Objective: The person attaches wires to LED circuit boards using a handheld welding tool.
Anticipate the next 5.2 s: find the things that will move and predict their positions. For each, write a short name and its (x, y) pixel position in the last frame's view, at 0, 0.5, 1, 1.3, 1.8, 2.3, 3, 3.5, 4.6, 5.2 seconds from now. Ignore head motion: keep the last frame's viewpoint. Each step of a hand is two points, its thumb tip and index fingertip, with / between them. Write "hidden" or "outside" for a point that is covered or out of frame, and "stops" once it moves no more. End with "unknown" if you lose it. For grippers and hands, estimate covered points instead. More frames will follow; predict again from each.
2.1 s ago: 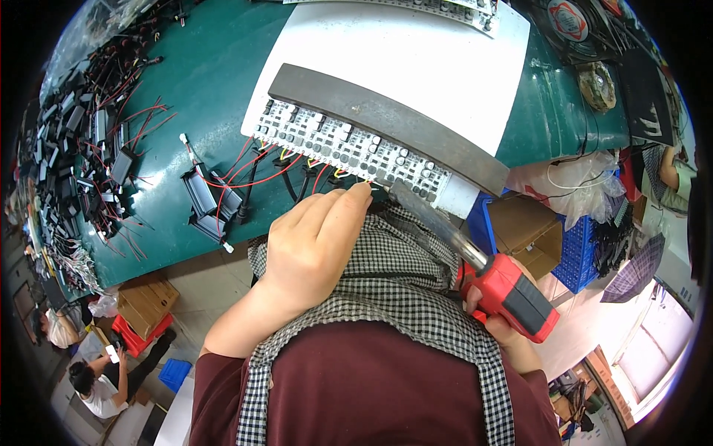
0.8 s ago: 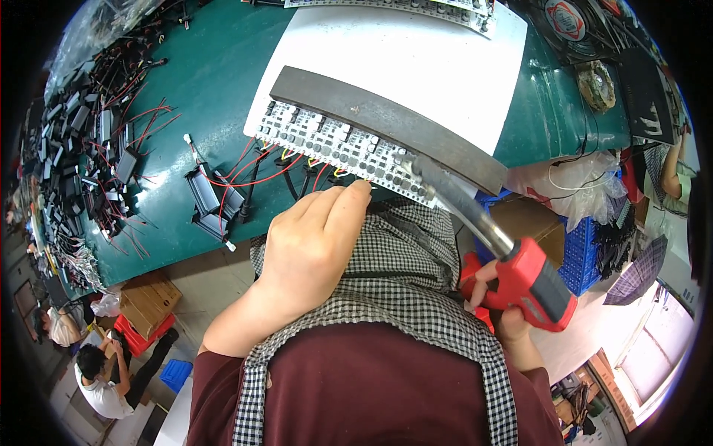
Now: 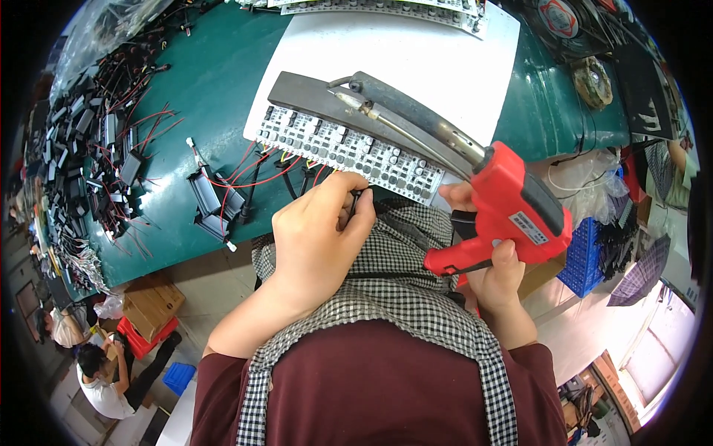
red soldering gun: (499, 190) (528, 266) (498, 280) (493, 279) (495, 278) (527, 271) (541, 263) (542, 264) (549, 258) (558, 268)
short black cable with yellow and white leads: (352, 205) (352, 206) (357, 206) (360, 206) (360, 204) (360, 201) (360, 191) (366, 186) (350, 215) (350, 215)
left hand: (361, 196)/(358, 185) (362, 194)/(357, 192) (364, 190)/(363, 191) (364, 189)/(366, 190) (365, 190)/(367, 190) (360, 191)/(359, 190) (364, 189)/(357, 181) (368, 207)/(353, 204) (156, 119)/(155, 114) (36, 167)/(40, 153)
right hand: (515, 249)/(470, 173) (522, 312)/(480, 250) (467, 325)/(483, 261) (461, 322)/(485, 257) (465, 324)/(482, 259) (521, 317)/(489, 264) (530, 311)/(511, 246) (528, 312)/(510, 245) (538, 298)/(519, 251) (546, 309)/(527, 253)

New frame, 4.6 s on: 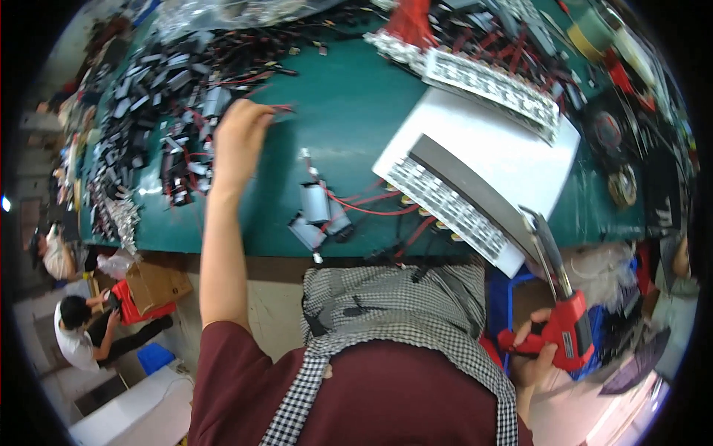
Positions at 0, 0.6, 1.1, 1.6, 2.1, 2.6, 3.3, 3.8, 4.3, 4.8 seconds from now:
red soldering gun: (566, 318) (572, 325) (550, 327) (530, 326) (528, 318) (528, 319) (523, 326) (539, 323) (544, 322) (534, 323)
black housing with red wires: hidden (137, 93) (389, 255) (417, 252) (415, 254) (411, 254) (415, 253) (415, 252) stops
left hand: (267, 115)/(268, 110) (132, 88)/(145, 77) (422, 246)/(416, 246) (438, 242)/(430, 241) (436, 241)/(429, 242) (433, 245)/(428, 244) (437, 245)/(429, 244) (439, 243)/(430, 241) (431, 228)/(425, 231) (433, 241)/(428, 239)
right hand: (554, 346)/(543, 312) (560, 354)/(548, 314) (534, 363)/(521, 313) (508, 364)/(506, 312) (512, 359)/(510, 300) (510, 359)/(512, 303) (496, 362)/(511, 311) (522, 362)/(520, 301) (541, 353)/(512, 319) (520, 362)/(519, 300)

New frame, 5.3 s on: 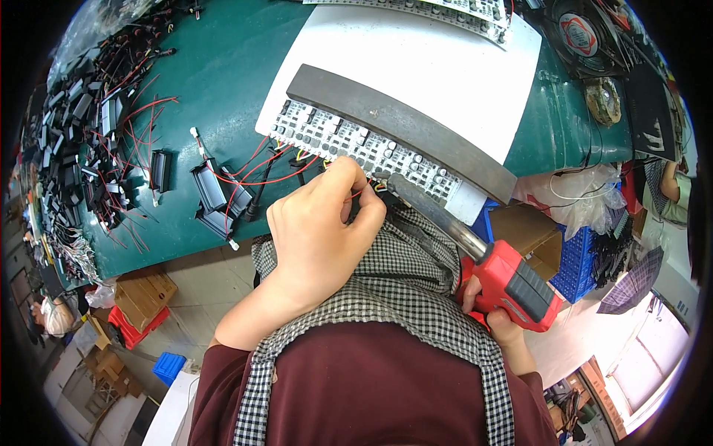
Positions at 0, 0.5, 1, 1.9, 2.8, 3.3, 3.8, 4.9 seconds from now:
red soldering gun: (500, 269) (498, 268) (525, 274) (542, 260) (559, 260) (517, 205) (502, 208) (512, 201)
black housing with red wires: (354, 203) (355, 203) (337, 210) (304, 223) stops
short black cable with yellow and white leads: hidden hidden hidden hidden (237, 88) (413, 260) (413, 263) (409, 258)
left hand: (364, 193)/(352, 198) (365, 193)/(353, 199) (367, 188)/(362, 190) (178, 52)/(172, 48) (237, 112)/(239, 110) (412, 269)/(400, 254) (409, 275)/(403, 257) (402, 265)/(413, 244)
right hand: (476, 322)/(484, 245) (473, 322)/(482, 246) (514, 324)/(479, 277) (534, 300)/(514, 253) (528, 301)/(533, 243) (436, 260)/(468, 217) stops

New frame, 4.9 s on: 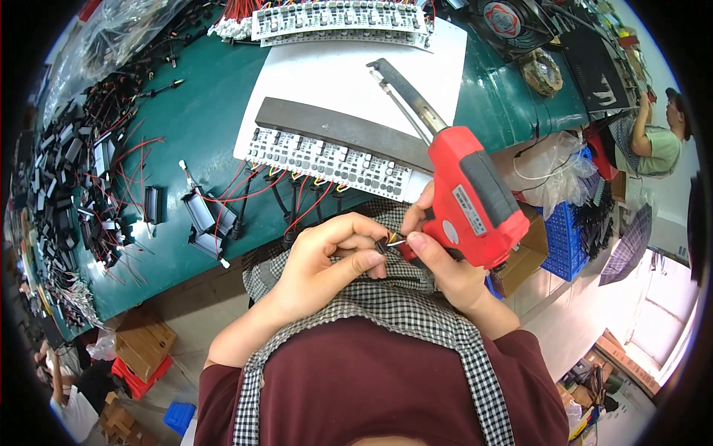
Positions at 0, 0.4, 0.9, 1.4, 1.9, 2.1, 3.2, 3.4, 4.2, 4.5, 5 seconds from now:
red soldering gun: (460, 175) (443, 181) (443, 181) (451, 169) (447, 209) (445, 206) (508, 263) (502, 262) (491, 259) (496, 258) (501, 254)
short black cable with yellow and white leads: (380, 245) (384, 245) (384, 248) (378, 240) (381, 252) (383, 252) (354, 205) stops
left hand: (375, 254)/(383, 235) (379, 255)/(388, 234) (382, 255)/(385, 242) (378, 252)/(382, 227) (380, 263)/(383, 242) (380, 263)/(381, 242) (353, 214)/(348, 196) stops
right hand: (405, 241)/(420, 200) (397, 247)/(445, 148) (390, 249)/(430, 151) (396, 234)/(437, 149) (394, 249)/(480, 172) (397, 249)/(470, 174) (476, 303)/(477, 254) (475, 291)/(483, 245) (466, 294)/(473, 244) (469, 294)/(473, 254) (490, 293)/(477, 238)

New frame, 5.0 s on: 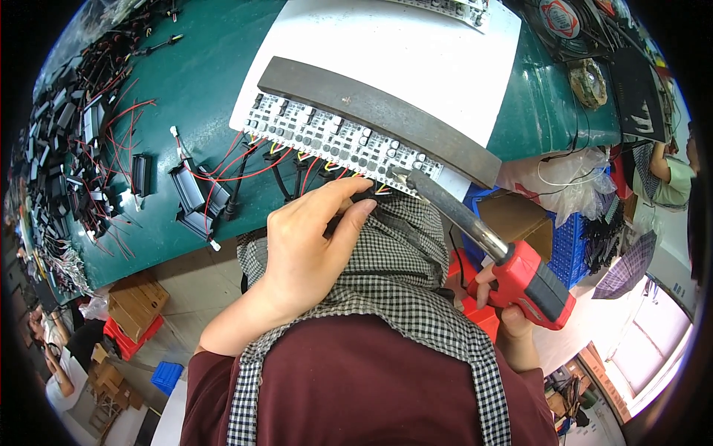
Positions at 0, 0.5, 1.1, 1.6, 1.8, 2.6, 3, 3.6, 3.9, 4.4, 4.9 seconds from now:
red soldering gun: (518, 272) (518, 272) (504, 278) (500, 280) (501, 280) (534, 236) (503, 202) (527, 281) (502, 297) (490, 286) (490, 285)
short black cable with yellow and white leads: (367, 194) (366, 194) (365, 193) (366, 193) (366, 193) (363, 192) (364, 203) (383, 187) (387, 192) stops
left hand: (366, 206)/(361, 182) (366, 206)/(361, 182) (367, 204)/(361, 183) (367, 205)/(362, 185) (367, 205)/(361, 186) (367, 206)/(359, 187) (374, 200)/(368, 185) (356, 213)/(378, 183) stops
right hand: (500, 313)/(494, 247) (504, 320)/(497, 241) (480, 314)/(492, 256) (470, 316)/(488, 259) (473, 318)/(488, 259) (527, 288)/(475, 237) (509, 264)/(457, 188) (502, 329)/(482, 266) (471, 336)/(486, 269) (457, 326)/(484, 259) (485, 332)/(472, 287)

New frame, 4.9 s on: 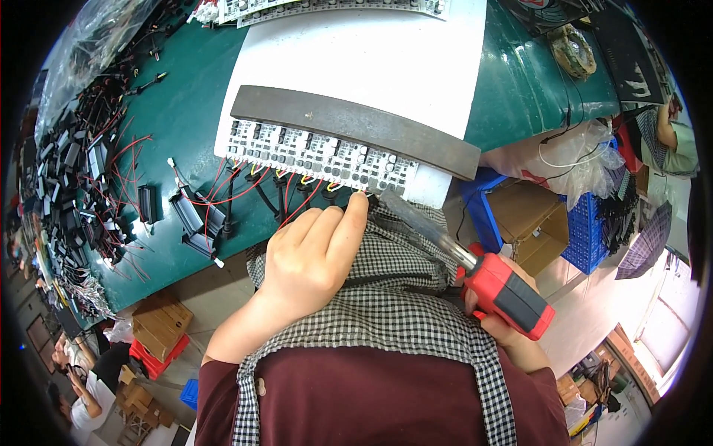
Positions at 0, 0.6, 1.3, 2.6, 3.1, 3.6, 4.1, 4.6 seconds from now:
red soldering gun: (491, 280) (519, 265) (479, 180) (487, 285) (503, 281) (547, 256) (541, 249) (538, 268)
black housing with red wires: (147, 204) (147, 204) (147, 204) (147, 204) (147, 204) (147, 204) (147, 204) (140, 230)
short black cable with yellow and white leads: (370, 197) (364, 197) (353, 213) (372, 195) (359, 209) (345, 223) (332, 237) (332, 237)
left hand: (342, 222)/(356, 191) (340, 223)/(356, 191) (360, 197)/(360, 196) (357, 204)/(358, 200) (355, 202)/(353, 205) (379, 219)/(370, 188) (143, 150)/(134, 159) (100, 204)/(106, 206)
right hand: (485, 330)/(475, 284) (508, 317)/(482, 245) (496, 251)/(428, 183) (457, 323)/(480, 260) (477, 331)/(478, 265) (539, 292)/(510, 246) (532, 290)/(505, 243) (523, 314)/(489, 259)

